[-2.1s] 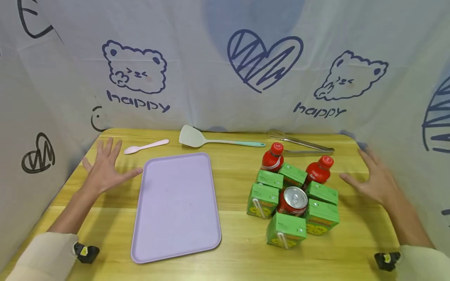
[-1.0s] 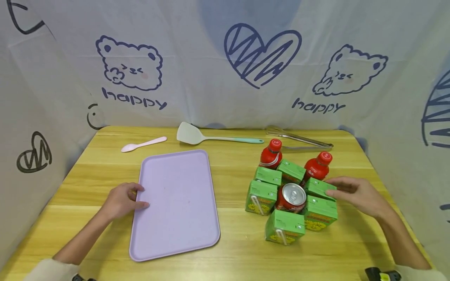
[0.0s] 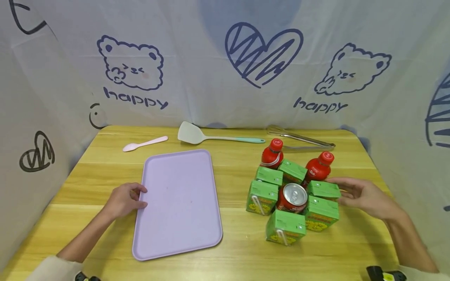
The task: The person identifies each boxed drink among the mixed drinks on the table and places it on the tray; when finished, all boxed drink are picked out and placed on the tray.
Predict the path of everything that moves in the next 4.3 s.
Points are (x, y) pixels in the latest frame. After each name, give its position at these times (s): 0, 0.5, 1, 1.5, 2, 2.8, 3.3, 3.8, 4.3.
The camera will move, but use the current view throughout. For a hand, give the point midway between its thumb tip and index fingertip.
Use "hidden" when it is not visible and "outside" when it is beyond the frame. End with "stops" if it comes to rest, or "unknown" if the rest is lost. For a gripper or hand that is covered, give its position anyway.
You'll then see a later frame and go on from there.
green drink carton: (323, 191) (324, 191) (329, 186) (335, 179) (318, 169) (241, 161) (204, 152) (176, 157) (165, 158)
right hand: (324, 188) (322, 187) (329, 181) (336, 170) (319, 161) (245, 151) (207, 140) (180, 147) (168, 148)

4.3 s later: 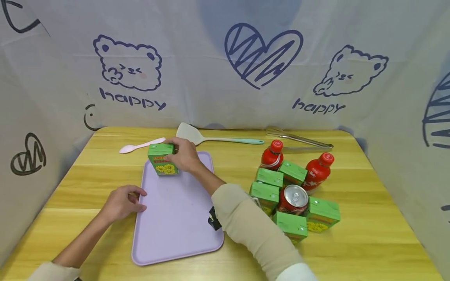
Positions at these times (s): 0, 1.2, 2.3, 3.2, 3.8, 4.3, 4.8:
right hand: (166, 149) (159, 148) (197, 168) (294, 180) (318, 198) (316, 205) (315, 206)

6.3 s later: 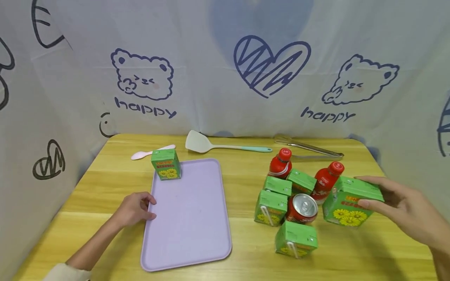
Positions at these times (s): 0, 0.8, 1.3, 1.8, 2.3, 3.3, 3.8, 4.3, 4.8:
green drink carton: (351, 202) (330, 184) (296, 173) (247, 164) (213, 161) (171, 182) (164, 183) stops
right hand: (349, 188) (330, 168) (294, 158) (246, 151) (213, 149) (171, 170) (164, 172) (164, 170) (173, 169)

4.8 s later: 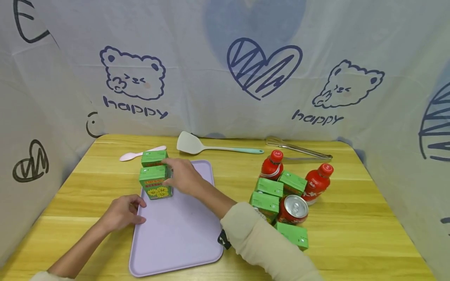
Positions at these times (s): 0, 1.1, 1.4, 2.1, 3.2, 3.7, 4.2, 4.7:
green drink carton with straw: (293, 236) (293, 236) (293, 236) (293, 236) (289, 242) (290, 242) (286, 240) (264, 236)
right hand: (165, 170) (238, 175) (261, 190) (291, 227) (287, 233) (287, 233) (281, 229) (261, 224)

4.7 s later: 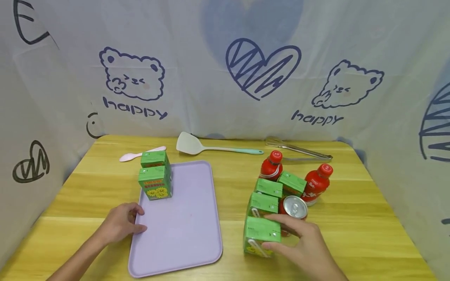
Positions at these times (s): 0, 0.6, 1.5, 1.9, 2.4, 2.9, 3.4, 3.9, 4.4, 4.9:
green drink carton with straw: (262, 237) (222, 217) (169, 203) (158, 203) stops
left hand: (148, 218) (145, 225) (145, 232) stops
right hand: (259, 225) (221, 208) (171, 193) (158, 193) (156, 192) (162, 188) (195, 184) (243, 179) (273, 176) (283, 177)

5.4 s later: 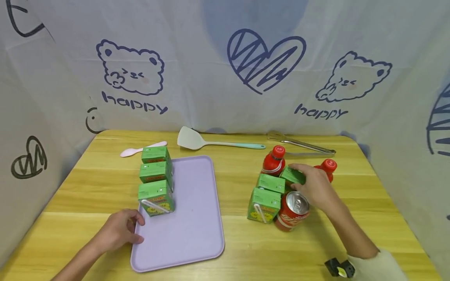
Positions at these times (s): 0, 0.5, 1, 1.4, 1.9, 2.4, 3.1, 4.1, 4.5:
green drink carton: (292, 178) (293, 178) (292, 179) (295, 178) (298, 177) (306, 174) (294, 162) (211, 170) (195, 170)
right hand: (286, 174) (287, 175) (287, 175) (288, 173) (293, 168) (299, 160) (287, 148) (205, 157) (190, 158)

